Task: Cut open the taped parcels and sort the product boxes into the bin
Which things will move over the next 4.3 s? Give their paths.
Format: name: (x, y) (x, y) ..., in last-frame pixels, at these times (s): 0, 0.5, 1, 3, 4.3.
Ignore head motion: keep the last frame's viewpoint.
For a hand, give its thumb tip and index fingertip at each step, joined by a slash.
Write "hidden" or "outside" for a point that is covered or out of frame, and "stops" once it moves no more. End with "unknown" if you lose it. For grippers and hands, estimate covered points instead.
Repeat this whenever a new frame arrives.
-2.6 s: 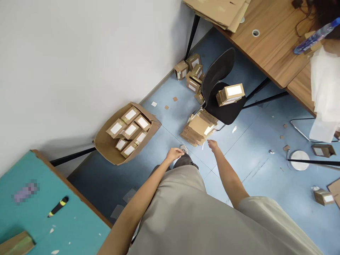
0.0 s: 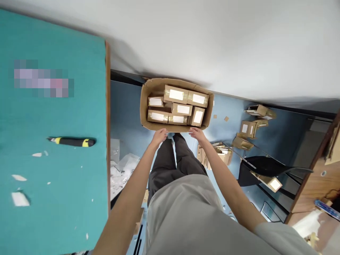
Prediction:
small taped parcel with white label: (182, 110) (181, 109) (176, 117) hidden (53, 230)
narrow taped parcel with white label: (198, 116) (198, 116) (198, 116) (191, 116) (63, 198)
left hand: (167, 129)/(168, 130) (173, 113)/(170, 109) (166, 122)/(162, 116) (189, 127)/(188, 124) (119, 169)/(108, 162)
right hand: (188, 128)/(189, 129) (187, 113)/(188, 112) unknown

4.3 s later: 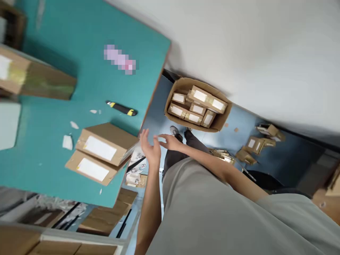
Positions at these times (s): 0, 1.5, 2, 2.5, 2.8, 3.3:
wide yellow-taped parcel with white label: (200, 96) (190, 114) (114, 124) (98, 131) stops
left hand: (154, 136)/(147, 129) (180, 123)/(177, 116) (95, 134)/(80, 123) (112, 160)/(107, 154) (139, 176)/(137, 170) (111, 174)/(95, 176)
right hand: (158, 143)/(155, 137) (202, 121)/(201, 123) (141, 150)/(140, 133) (140, 158)/(137, 156) (143, 154)/(141, 152) (110, 139)/(109, 116)

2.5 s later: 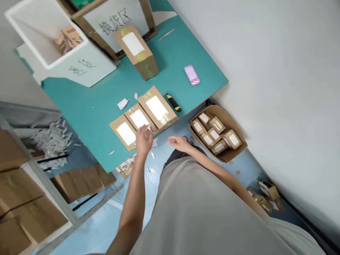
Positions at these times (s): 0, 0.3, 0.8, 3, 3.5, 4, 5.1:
long taped parcel with two white labels: (136, 51) (136, 51) (136, 51) (136, 51) (136, 51) (136, 51) (152, 60)
small taped parcel with white label: (124, 132) (124, 132) (126, 133) (126, 128) (104, 121) (83, 88) (83, 88)
narrow taped parcel with white label: (140, 120) (140, 120) (140, 120) (136, 117) (118, 110) (100, 77) (100, 77)
wide yellow-taped parcel with white label: (158, 108) (158, 108) (156, 107) (151, 104) (131, 96) (116, 65) (116, 65)
left hand: (151, 131)/(149, 125) (158, 155)/(157, 150) (137, 142)/(125, 137) (121, 138)/(123, 136) (109, 128)/(109, 127) (107, 97)/(98, 98) (133, 125)/(134, 123)
right hand: (167, 142)/(165, 140) (173, 140)/(170, 138) (157, 117)/(166, 103) (155, 107)/(169, 97) (142, 106)/(148, 102) (131, 78)/(142, 73) (158, 82)/(170, 58)

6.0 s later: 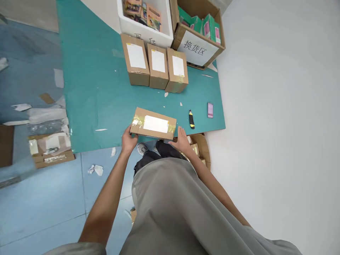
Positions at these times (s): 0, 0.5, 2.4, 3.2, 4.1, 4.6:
long taped parcel with two white labels: (154, 125) (153, 124) (154, 122) (155, 119) (156, 122) (156, 117)
left hand: (137, 135)/(135, 124) (138, 137)/(134, 127) (136, 134)/(135, 129) (135, 134)/(134, 129) (138, 138)/(138, 132) (135, 125)/(135, 122)

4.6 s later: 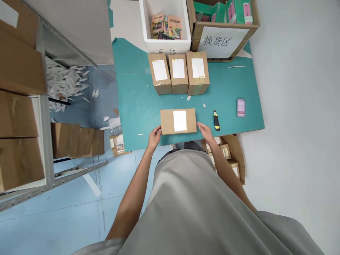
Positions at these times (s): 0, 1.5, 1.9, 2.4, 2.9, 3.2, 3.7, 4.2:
long taped parcel with two white labels: (178, 121) (193, 122) (186, 119) (163, 124) (158, 123) (168, 123) (182, 113) (184, 122)
left hand: (162, 130)/(162, 126) (207, 124)/(210, 120) (176, 122)/(178, 115) (142, 129)/(143, 123) (141, 131)/(141, 128) (154, 126)/(151, 124) (167, 125)/(164, 123) (173, 136)/(171, 134)
right hand: (196, 124)/(194, 122) (210, 119)/(208, 121) (203, 120)/(202, 119) (161, 135)/(157, 127) (156, 137)/(149, 129) (184, 125)/(184, 118) (200, 121)/(198, 117) (203, 130)/(201, 130)

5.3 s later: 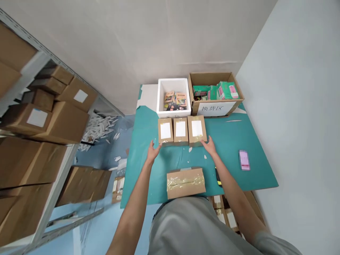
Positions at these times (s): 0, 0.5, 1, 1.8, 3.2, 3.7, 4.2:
long taped parcel with two white labels: (186, 183) (186, 183) (186, 183) (187, 178) stops
small taped parcel with white label: (166, 132) (176, 130) stops
narrow taped parcel with white label: (181, 131) (190, 131) stops
wide yellow-taped parcel with white label: (197, 130) (205, 130) (208, 128) stops
black and yellow utility knife: (218, 177) (218, 177) (218, 177) (207, 178) (171, 181) (171, 178) (176, 180)
left hand: (161, 144)/(155, 140) (174, 141)/(170, 135) (172, 161)/(168, 158) (173, 183)/(171, 176) (170, 185)/(170, 175) (167, 185)/(167, 174) (170, 184)/(170, 174)

